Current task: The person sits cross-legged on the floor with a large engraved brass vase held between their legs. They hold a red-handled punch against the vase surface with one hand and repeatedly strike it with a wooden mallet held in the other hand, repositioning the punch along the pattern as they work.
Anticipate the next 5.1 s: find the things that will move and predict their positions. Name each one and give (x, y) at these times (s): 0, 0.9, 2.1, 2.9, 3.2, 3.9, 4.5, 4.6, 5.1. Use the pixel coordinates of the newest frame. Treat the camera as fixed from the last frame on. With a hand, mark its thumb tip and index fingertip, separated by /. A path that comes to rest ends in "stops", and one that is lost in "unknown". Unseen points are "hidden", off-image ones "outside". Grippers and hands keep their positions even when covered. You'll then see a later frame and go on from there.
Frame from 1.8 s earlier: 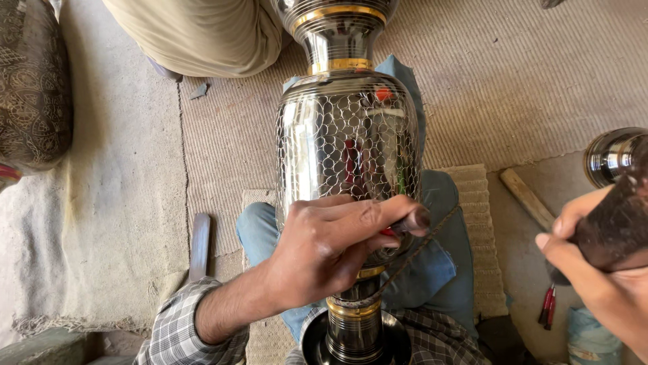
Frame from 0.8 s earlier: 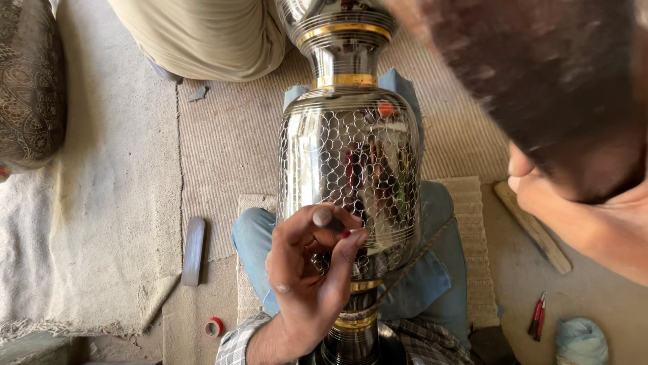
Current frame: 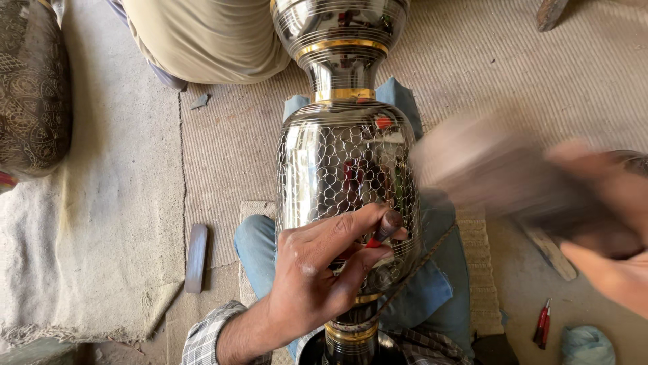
red-handled metal punch: (383, 231) (423, 262) (360, 233) (350, 224) (364, 221) (241, 209) (331, 204) (366, 203) (407, 223)
dark wooden mallet: (521, 189) (596, 275) (471, 176) (443, 184) (468, 162) (547, 244) (515, 267) (521, 274) (543, 281)
left hand: (379, 251)/(387, 204) (393, 274)/(450, 247) (368, 248)/(365, 215) (358, 237)/(349, 202) (366, 240)/(365, 200) (255, 213)/(243, 191) (340, 230)/(333, 178) (370, 229)/(374, 177) (399, 245)/(426, 196)
right hand: (558, 237)/(553, 168) (526, 288)/(549, 280) (514, 211)/(490, 141) (502, 208)/(460, 134) (506, 196)/(479, 121) (465, 270)/(526, 215) (433, 303)/(471, 268) (441, 311)/(479, 275) (470, 303)/(508, 271)

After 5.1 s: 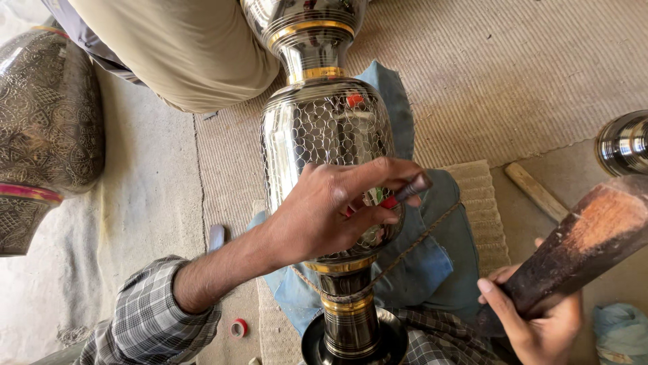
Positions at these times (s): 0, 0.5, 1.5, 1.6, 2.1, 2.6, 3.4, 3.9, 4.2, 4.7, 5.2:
red-handled metal punch: (402, 195) (408, 202) (421, 247) (423, 252) (427, 194) (435, 215) (438, 243) (434, 233) (431, 223) (436, 247) (434, 275)
dark wooden mallet: (569, 253) (588, 301) (495, 269) (552, 288) (526, 262) (582, 279) (547, 277) (501, 260) (568, 263) (549, 284) (581, 323)
left hand: (397, 218)/(417, 164) (395, 226)/(426, 179) (401, 259)/(456, 238) (401, 263)/(456, 245) (409, 223)/(446, 174) (415, 240)/(462, 195) (417, 257)/(472, 239) (415, 243)/(467, 220) (411, 246)/(458, 209) (414, 264)/(469, 240) (408, 277)/(463, 275)
right hand: (490, 284)/(529, 246) (543, 286)/(517, 280) (479, 284)/(517, 267) (484, 290)/(533, 266) (477, 292)/(513, 267) (515, 283)/(586, 262) (484, 291)/(550, 262) (486, 285)/(542, 258) (501, 289)/(568, 259) (484, 294)/(527, 283) (484, 305)/(513, 296)

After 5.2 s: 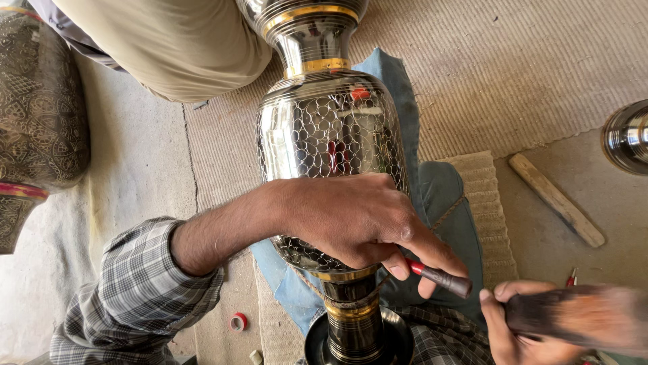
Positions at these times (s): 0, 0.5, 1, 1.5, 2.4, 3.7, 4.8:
red-handled metal punch: (435, 276) (429, 212) (384, 198) (345, 212) (437, 242) (390, 201) hidden
dark wooden mallet: (579, 316) (589, 253) (584, 110) (468, 162) (571, 277) (556, 168) (437, 193)
left hand: (409, 278)/(466, 276) (413, 238)/(453, 193) (384, 214)/(391, 170) (364, 216)/(336, 191) (415, 256)/(475, 233) (384, 218)/(398, 171) (333, 232)/(295, 214)
right hand: (482, 297)/(511, 289) (519, 259)/(561, 245) (547, 207)/(561, 183) (547, 170)/(508, 158) (479, 294)/(519, 280) (552, 240)/(577, 196) (526, 212)/(477, 154)

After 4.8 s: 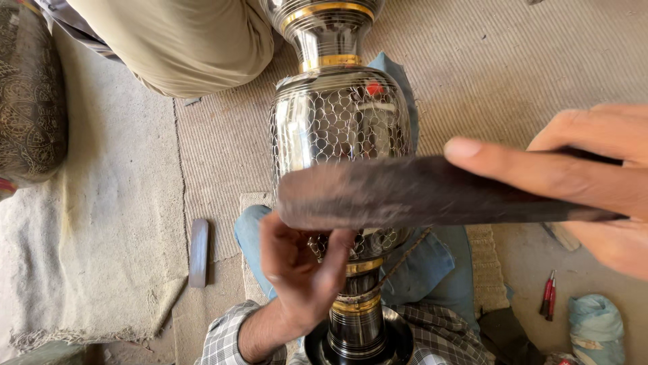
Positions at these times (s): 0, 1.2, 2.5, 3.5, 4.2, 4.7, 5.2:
red-handled metal punch: hidden (430, 230) (432, 211) (391, 205) (428, 222) (439, 237) (408, 218)
dark wooden mallet: (440, 191) (508, 243) (522, 265) (511, 163) (545, 268) (590, 283) (534, 177)
left hand: (344, 224)/(308, 204) (411, 241)/(456, 214) (420, 241)/(460, 206) (387, 223)/(390, 191) (416, 234)/(445, 202) (418, 253)/(468, 219) (391, 229)/(414, 198)
right hand: (522, 210)/(482, 153) (511, 285)/(561, 242) (477, 281)/(522, 270) (563, 231)/(559, 162) (439, 282)/(501, 235) (527, 274)/(556, 268) (542, 238)/(553, 219)

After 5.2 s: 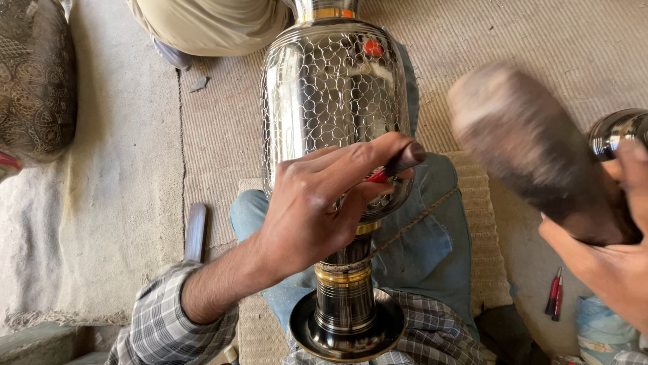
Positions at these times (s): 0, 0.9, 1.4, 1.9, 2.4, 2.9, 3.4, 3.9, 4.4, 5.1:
red-handled metal punch: (395, 165) (399, 173) (430, 194) (435, 241) (461, 232) (396, 186) (399, 180) (433, 225) (433, 222) (384, 191)
dark wooden mallet: (539, 154) (498, 164) (579, 206) (518, 282) (522, 281) (514, 243) (572, 246) (570, 294) (548, 242) (512, 167)
left hand: (378, 183)/(400, 136) (389, 188)/(407, 140) (408, 212)/(461, 170) (412, 252)/(479, 241) (434, 223)/(482, 224) (392, 202)/(419, 162) (396, 202)/(417, 151) (405, 238)/(470, 213) (409, 226)/(467, 203) (368, 198)/(380, 169)
right hand: (546, 219)/(558, 199) (543, 207)/(564, 157) (520, 255)/(557, 217) (472, 268)/(506, 264) (459, 270)/(485, 270) (452, 269)/(471, 268) (483, 271)/(526, 246) (500, 280)/(560, 262) (506, 255)/(569, 241) (542, 218)/(556, 163)

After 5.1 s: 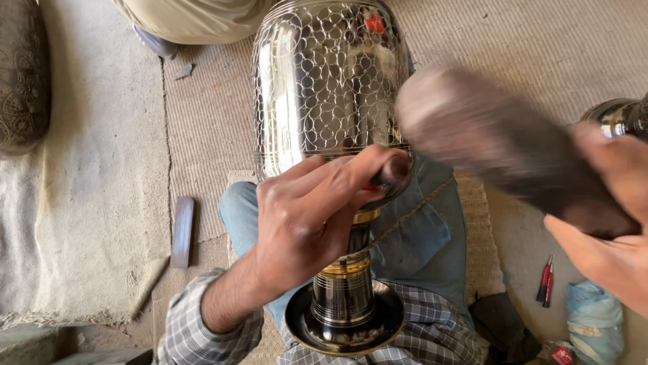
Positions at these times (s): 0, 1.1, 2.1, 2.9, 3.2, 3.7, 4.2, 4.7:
red-handled metal punch: (387, 174) hidden (409, 163) (447, 202) (455, 216) (462, 235) (425, 178) (423, 208)
dark wooden mallet: (514, 152) (464, 203) (584, 117) (604, 159) (578, 204) (556, 256) (555, 236) (596, 206)
left hand: (369, 183)/(384, 150) (347, 194)/(304, 163) (387, 177)/(416, 131) (423, 213)/(470, 169) (410, 219)/(469, 196) (397, 219)/(483, 214) (414, 189)/(441, 163) (388, 212)/(414, 191)
right hand: (544, 204)/(561, 147) (560, 216)/(505, 154) (551, 198)/(560, 117) (551, 241)/(575, 220) (541, 252)/(575, 224) (514, 253)/(545, 249) (500, 258)/(543, 245) (572, 240)/(580, 224)

